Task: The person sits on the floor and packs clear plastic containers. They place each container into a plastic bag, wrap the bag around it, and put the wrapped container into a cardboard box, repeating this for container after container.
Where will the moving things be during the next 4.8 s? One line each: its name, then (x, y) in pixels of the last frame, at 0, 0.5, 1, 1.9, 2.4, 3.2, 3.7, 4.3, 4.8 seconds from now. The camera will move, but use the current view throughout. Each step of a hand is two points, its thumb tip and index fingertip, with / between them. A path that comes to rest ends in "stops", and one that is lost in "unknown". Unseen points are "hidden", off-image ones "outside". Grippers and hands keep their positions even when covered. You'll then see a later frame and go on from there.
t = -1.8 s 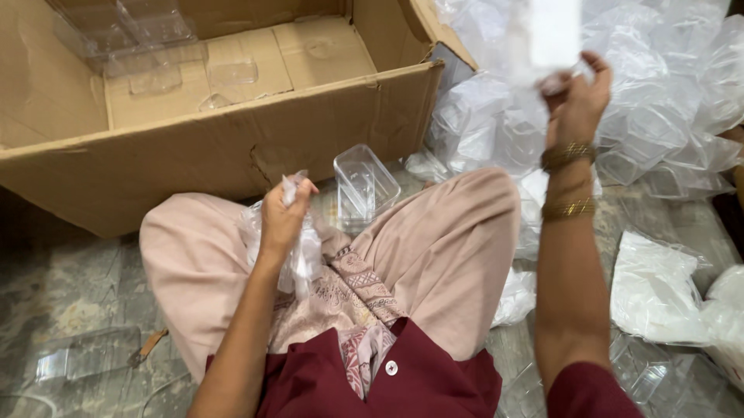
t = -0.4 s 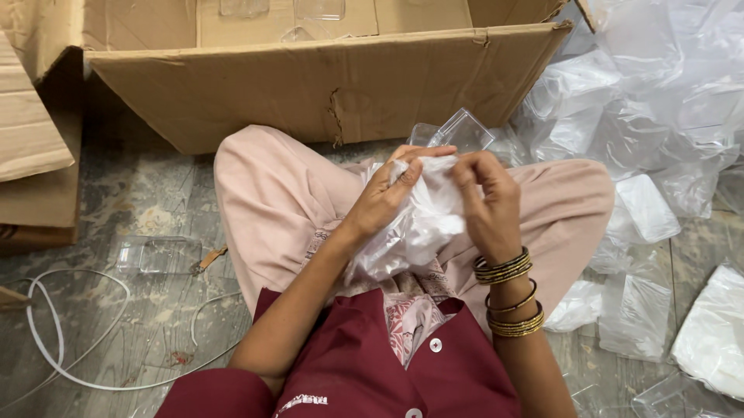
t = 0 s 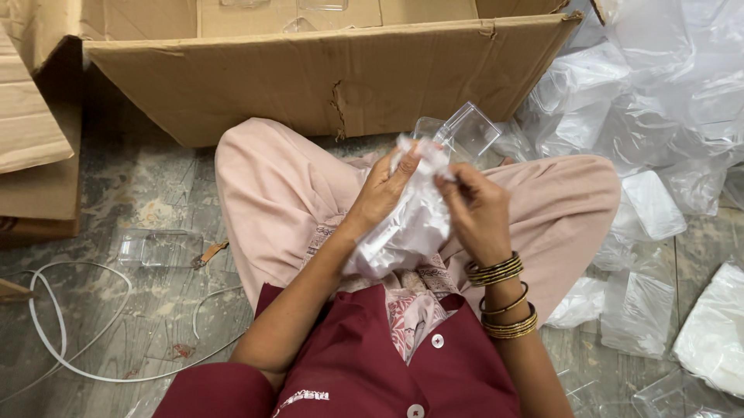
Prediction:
bunch of thin plastic bags: (405, 218) (408, 227) (342, 225) (389, 232) (389, 231) (379, 240) (352, 258) (366, 156) (371, 160)
clear plastic container: (470, 130) (470, 130) (470, 130) (470, 130) (470, 130) (470, 130) (470, 130) (443, 153) (445, 167)
thin clear plastic bag: hidden hidden (428, 199) (425, 194) (426, 184) (430, 185) (448, 218) (446, 147) (444, 165)
left hand: (414, 153)/(436, 149) (414, 161)/(431, 156) (380, 144)/(404, 141) (426, 165)/(408, 178) (422, 163)/(409, 173) (421, 168)/(418, 183) (424, 206)/(422, 226) (450, 111)/(447, 101) (439, 128)/(436, 123)
right hand: (439, 178)/(441, 176) (461, 169)/(446, 180) (463, 174)/(444, 197) (432, 180)/(429, 184) (441, 178)/(432, 176) (437, 178)/(439, 175) (494, 171)/(483, 178) (499, 136)/(486, 118) (460, 130)/(453, 124)

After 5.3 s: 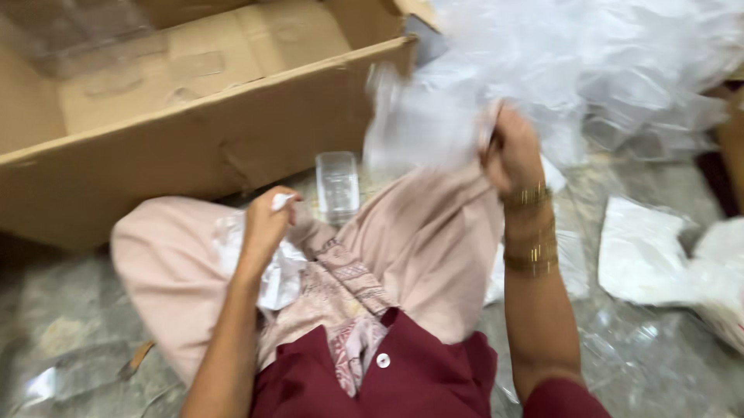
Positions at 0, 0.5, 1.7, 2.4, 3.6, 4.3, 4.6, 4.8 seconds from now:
bunch of thin plastic bags: (270, 261) (282, 258) (328, 240) (313, 260) (308, 270) (298, 248) (287, 272) (311, 252)
clear plastic container: (337, 182) (337, 182) (337, 182) (337, 182) (337, 182) (320, 211) (321, 221) (376, 233)
thin clear plastic bag: hidden hidden hidden (335, 225) (348, 218) (332, 206) (333, 219) (383, 224)
left hand: (290, 204)/(301, 200) (324, 211)/(325, 199) (309, 203)/(331, 184) (319, 193)/(320, 195) (325, 196)/(328, 189) (327, 171)/(320, 179) (324, 176)/(322, 182) (322, 192)/(321, 193)
right hand: (493, 108)/(489, 118) (441, 66)/(453, 42) (331, 208)/(339, 196) (338, 200)/(342, 205) (376, 200)/(374, 180) (357, 192)/(344, 171) (363, 193)/(358, 187) (419, 172)/(416, 177)

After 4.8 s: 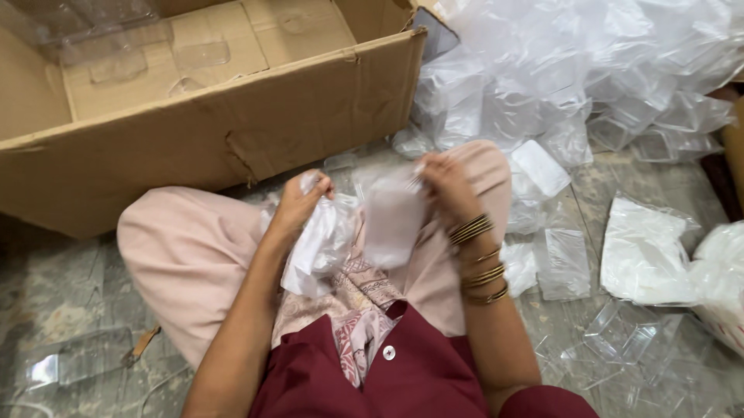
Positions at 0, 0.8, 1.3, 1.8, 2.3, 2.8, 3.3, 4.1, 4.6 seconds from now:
bunch of thin plastic bags: (319, 242) (310, 222) (294, 230) (299, 240) (295, 252) (319, 234) (290, 227) (287, 241) (298, 231)
clear plastic container: hidden (352, 180) (341, 177) (346, 180) (351, 182) (355, 184) (324, 192) (304, 198) hidden
thin clear plastic bag: hidden hidden hidden (320, 206) (324, 200) (350, 211) (322, 195) (302, 197) hidden
left hand: (331, 181)/(330, 183) (308, 166)/(310, 166) (303, 161)/(307, 165) (318, 166)/(319, 167) (324, 176)/(326, 183) (343, 188)/(336, 169) (320, 155)/(318, 158) (326, 175)/(327, 170) (316, 186)/(330, 168)
right hand: (429, 163)/(426, 168) (460, 69)/(480, 44) (345, 185)/(349, 163) (331, 171)/(330, 168) (343, 169)/(345, 176) (380, 178)/(376, 146) (342, 161)/(328, 151) (338, 162)/(335, 147) unknown

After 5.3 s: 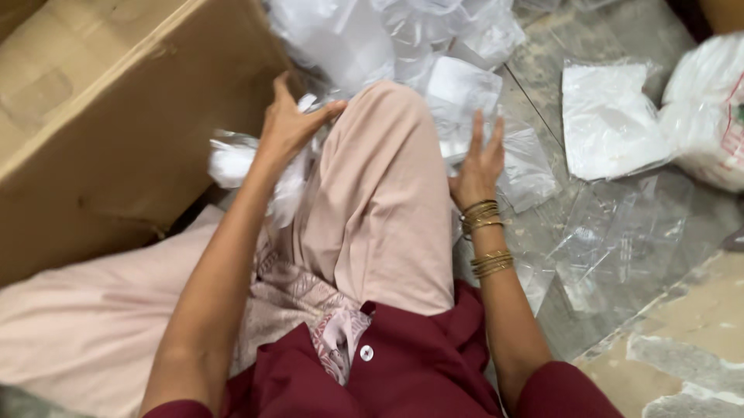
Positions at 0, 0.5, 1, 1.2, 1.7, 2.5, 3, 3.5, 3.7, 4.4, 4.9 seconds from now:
bunch of thin plastic bags: (273, 174) (319, 80) (321, 90) (319, 107) (272, 188) (270, 204) (246, 225) (210, 261) (196, 287) (315, 307) (261, 316)
crumpled white plastic bags: (448, 231) (448, 231) (448, 231) (448, 231) (448, 231) (448, 231) (448, 231) (504, 162) (477, 204) (418, 265) (474, 126)
bagged clear container: (462, 91) (451, 7) (406, 22) (389, 27) (349, 40) stops
bagged clear container: hidden hidden hidden hidden hidden (414, 66) (452, 79) stops
left hand: (342, 100)/(287, 67) (372, 35)/(339, 8) (352, 29)/(342, 16) (345, 34)/(337, 23) (321, 115)/(308, 99) (303, 146)/(298, 129) (249, 171)/(267, 160) (187, 205)/(209, 190) (164, 224)/(180, 213) (386, 253)/(385, 242) (280, 254)/(292, 245)
right hand: (441, 163)/(480, 109) (422, 48)/outside (435, 63)/(472, 18) (420, 163)/(434, 132) (422, 124)/(440, 74) (421, 134)/(418, 111) (419, 191)/(415, 162) (492, 196)/(495, 182) (448, 241)/(451, 208) (398, 234)/(392, 220) (438, 133)/(434, 133)

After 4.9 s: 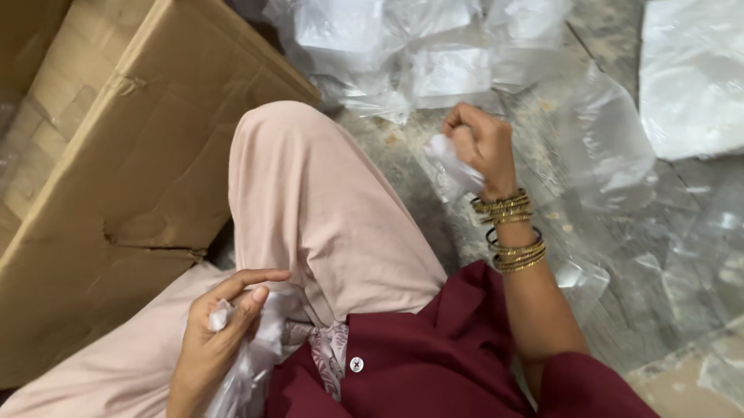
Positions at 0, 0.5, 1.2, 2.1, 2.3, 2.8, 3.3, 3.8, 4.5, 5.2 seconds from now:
bunch of thin plastic bags: (250, 354) (229, 334) (254, 294) (239, 334) (226, 325) (216, 322) (213, 323) (184, 332) (178, 336) (81, 339)
crumpled white plastic bags: (451, 168) (422, 143) (331, 206) (694, 161) outside outside outside outside (595, 294) (595, 294)
bagged clear container: (609, 139) (609, 139) (609, 139) (609, 139) (609, 139) (609, 139) (609, 139) (609, 139) (609, 139) (578, 119)
left hand: (267, 288)/(284, 273) (260, 261)/(267, 259) (291, 260)/(282, 209) (257, 249)/(280, 248) (226, 254)/(251, 256) (218, 254)/(240, 253) (211, 258)/(232, 254) (198, 249)/(218, 244) (201, 254)/(215, 247) (52, 245)/outside
right hand: (448, 127)/(445, 126) (414, 111)/(420, 106) (362, 207)/(350, 203) outside outside outside outside outside (535, 282)/(566, 238) (565, 138)/(616, 99)

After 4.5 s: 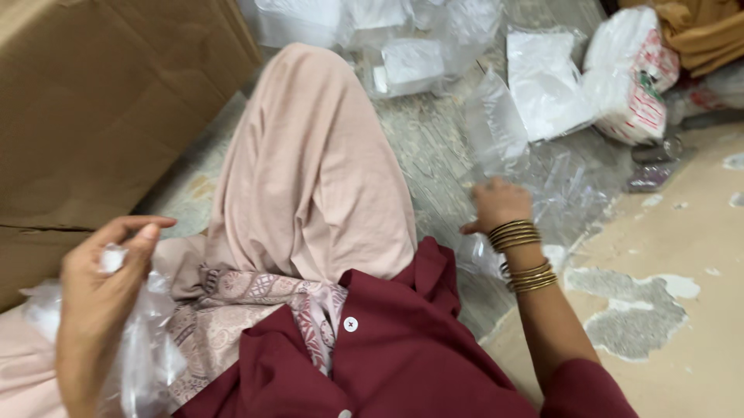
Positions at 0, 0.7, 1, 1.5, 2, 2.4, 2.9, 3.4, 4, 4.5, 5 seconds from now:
bunch of thin plastic bags: (130, 337) (0, 346) outside outside outside outside outside outside outside outside outside
bagged clear container: (300, 16) (300, 16) (300, 16) (300, 16) (300, 16) (300, 16) (300, 16) (300, 16) (300, 16) (300, 16) outside
bagged clear container: (496, 122) (484, 108) (486, 122) outside hidden hidden hidden hidden hidden hidden hidden
bagged clear container: (410, 65) (410, 65) (410, 65) (410, 65) (410, 65) (381, 66) outside hidden hidden hidden hidden
bagged clear container: (471, 26) (471, 26) (471, 26) (471, 26) (471, 26) (471, 26) hidden hidden (449, 48) outside hidden
left hand: (157, 230)/(171, 224) outside outside outside outside outside outside outside outside outside outside
right hand: (466, 238)/(481, 201) (472, 125)/(502, 97) (487, 116)/(513, 86) outside outside (400, 106)/(403, 52) outside outside (444, 71)/(469, 16) outside (300, 21)/outside

